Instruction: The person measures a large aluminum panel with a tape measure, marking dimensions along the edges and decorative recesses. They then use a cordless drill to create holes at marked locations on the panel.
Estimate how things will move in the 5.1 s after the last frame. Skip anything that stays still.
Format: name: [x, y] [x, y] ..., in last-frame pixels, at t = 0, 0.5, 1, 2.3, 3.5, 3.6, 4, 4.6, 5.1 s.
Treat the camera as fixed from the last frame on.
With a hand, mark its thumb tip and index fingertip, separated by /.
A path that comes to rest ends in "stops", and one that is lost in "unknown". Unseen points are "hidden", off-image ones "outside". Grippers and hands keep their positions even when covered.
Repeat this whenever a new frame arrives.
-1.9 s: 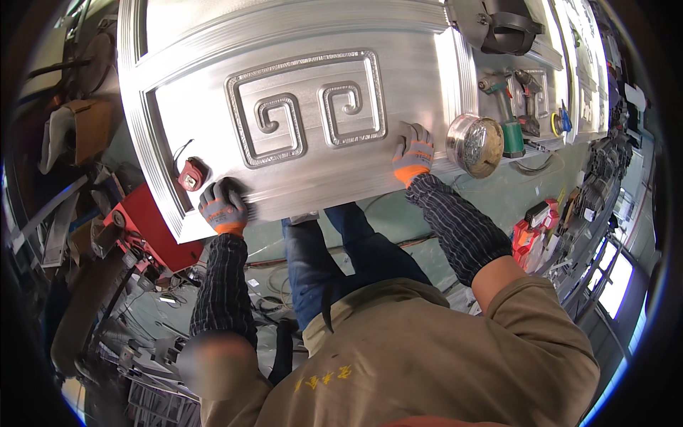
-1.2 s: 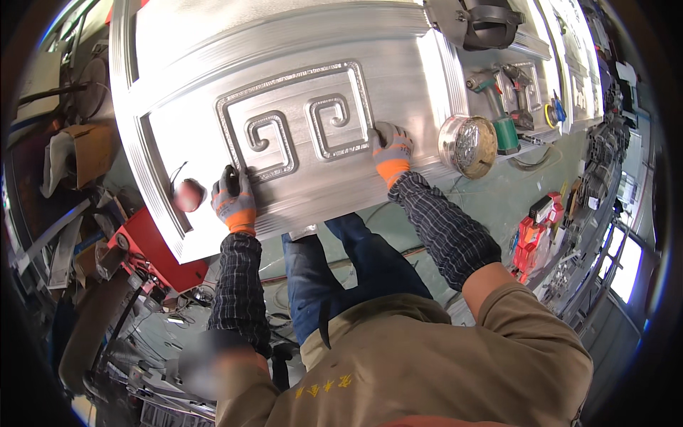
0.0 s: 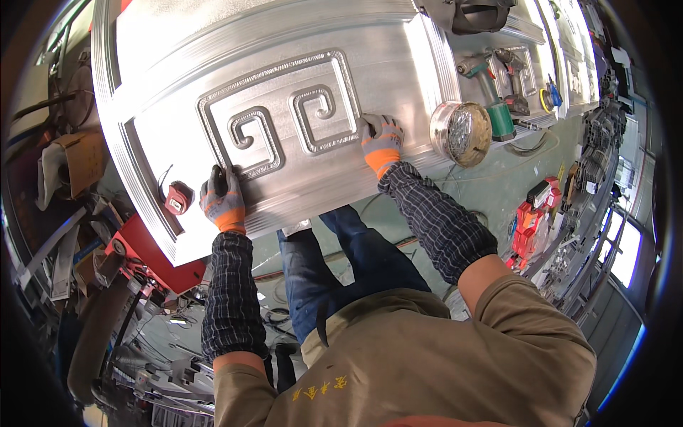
red tape measure: [178, 199] [178, 199] [178, 199] [178, 198] [281, 230] [290, 236] [285, 227] [267, 230] [266, 228]
left hand: [228, 173]/[218, 168] [229, 173]/[217, 169] [230, 173]/[218, 168] [188, 199]/[164, 189] [198, 163]/[206, 163] [181, 129]/[186, 125] [217, 123]/[218, 125] [213, 117]/[211, 118] [215, 116]/[211, 118]
right hand: [363, 134]/[376, 123] [364, 129]/[370, 120] [364, 126]/[367, 120] [372, 124]/[373, 111] [275, 230]/[272, 215] [286, 238]/[281, 227] [280, 242]/[280, 239] [266, 230]/[265, 227] [265, 228]/[265, 225]

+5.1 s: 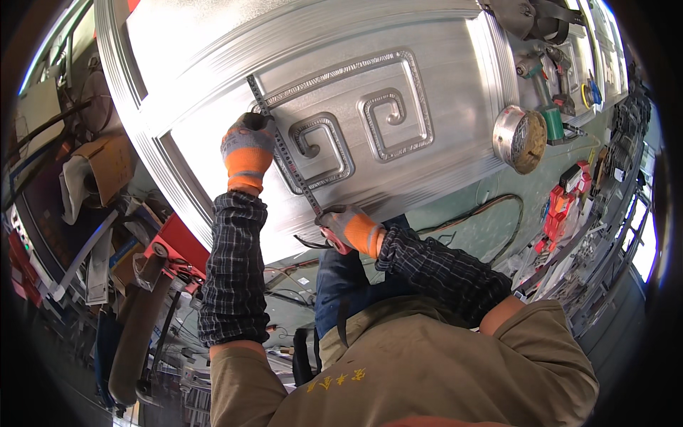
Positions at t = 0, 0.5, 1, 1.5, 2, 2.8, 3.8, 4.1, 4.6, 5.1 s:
red tape measure: [333, 235] [355, 240] [424, 204] [420, 197] [427, 200] [454, 60] [443, 159] [417, 208] [304, 82] [282, 99]
left hand: [269, 121]/[262, 121] [295, 121]/[291, 123] [380, 77]/[365, 80] [376, 70]/[367, 72] [384, 78]/[375, 80] [333, 292]/[321, 282] [410, 217]/[394, 195] [411, 219]/[398, 201] [317, 211]/[310, 209] [320, 203]/[311, 203]
right hand: [327, 231]/[327, 227] [352, 234]/[346, 230] [413, 200]/[415, 199] [410, 197]/[412, 192] [413, 193]/[415, 191] [441, 62]/[452, 51] [441, 175]/[430, 135] [433, 243]/[387, 188] [317, 83]/[309, 71] [290, 95]/[290, 87]

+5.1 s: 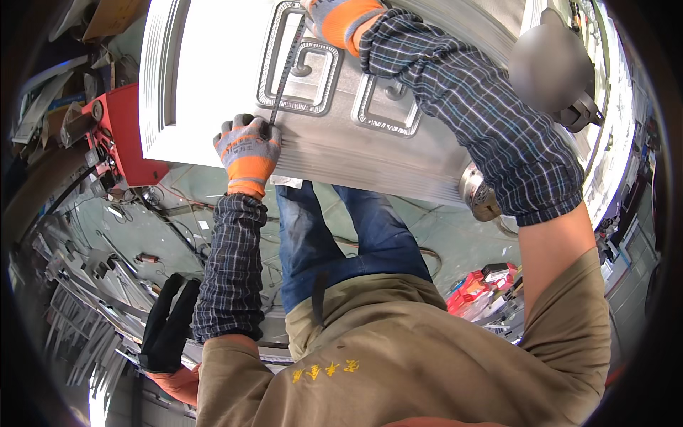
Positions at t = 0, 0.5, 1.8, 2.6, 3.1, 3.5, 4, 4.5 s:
red tape measure: [312, 15] [305, 14] [354, 67] [354, 67] [394, 158] [450, 129] [458, 141] [458, 141]
left hand: [272, 131]/[263, 128] [274, 129]/[264, 128] [272, 129]/[264, 128] [273, 131]/[264, 130] [312, 164]/[310, 143] [257, 113]/[245, 80] [256, 113]/[254, 84] [253, 109]/[253, 83]
right hand: [323, 14]/[326, 11] [312, 15]/[317, 12] [349, 86]/[355, 63] [349, 83]/[354, 62] [384, 163]/[387, 135] [438, 127]/[456, 117] [402, 150]/[416, 126] [398, 138]/[407, 124]

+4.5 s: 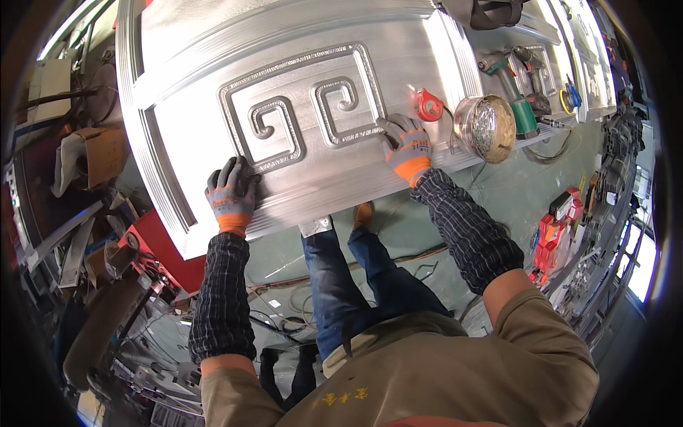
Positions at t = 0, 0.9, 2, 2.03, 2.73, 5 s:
red tape measure: [429, 107] [429, 107] [429, 107] [429, 107] [429, 107] [346, 230]
left hand: [251, 184]/[238, 164] [253, 184]/[240, 164] [251, 184]/[239, 165] [251, 184]/[239, 165] [251, 184]/[238, 165] [222, 88]/[226, 100]
right hand: [383, 140]/[383, 123] [381, 140]/[379, 122] [380, 141]/[376, 121] [380, 141]/[376, 121] [381, 142]/[377, 122] [339, 241]/[335, 246]

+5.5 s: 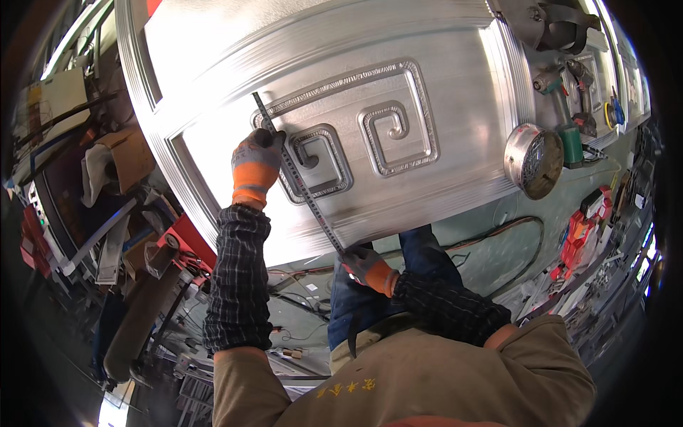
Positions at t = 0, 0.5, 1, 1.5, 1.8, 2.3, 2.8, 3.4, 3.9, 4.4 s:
red tape measure: [352, 268] [345, 271] [344, 270] [345, 269] [345, 269] [346, 270] [346, 269] [382, 261] [458, 166] [401, 119]
left hand: [283, 134]/[274, 140] [278, 128]/[270, 133] [279, 128]/[271, 133] [279, 127]/[272, 132] [279, 127]/[272, 132] [279, 127]/[271, 132] [277, 127]/[270, 132] [243, 184]/[234, 177] [250, 237]/[246, 229] [312, 214]/[309, 214]
right hand: [343, 256]/[340, 261] [337, 257]/[332, 261] [338, 257]/[332, 262] [335, 255]/[333, 263] [335, 254]/[335, 264] [338, 257]/[334, 260] [334, 256]/[332, 262] [375, 257]/[371, 254] [450, 171]/[454, 153] [404, 136]/[403, 109]

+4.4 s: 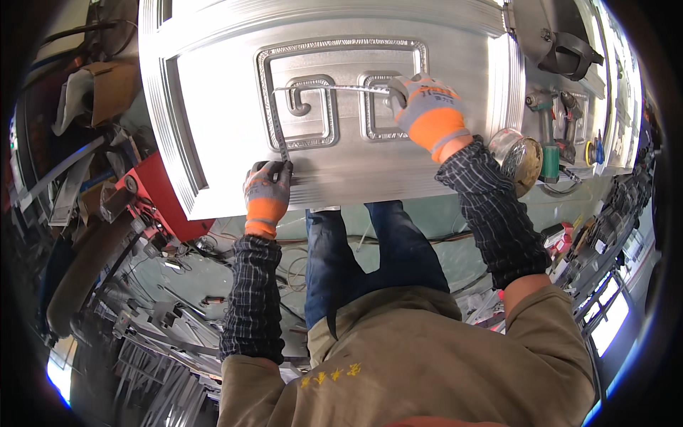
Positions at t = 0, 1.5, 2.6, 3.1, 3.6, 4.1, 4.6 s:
red tape measure: [399, 94] [456, 100] [306, 214] [304, 202] [306, 198] stops
left hand: [288, 166]/[283, 167] [323, 151]/[319, 153] [288, 94]/[276, 101] [286, 81]/[276, 90] stops
right hand: [401, 106]/[405, 83] [452, 105]/[457, 89] [301, 201]/[289, 197] [298, 188]/[290, 188] [296, 191]/[292, 188] [298, 178]/[290, 183] [298, 180]/[290, 186]

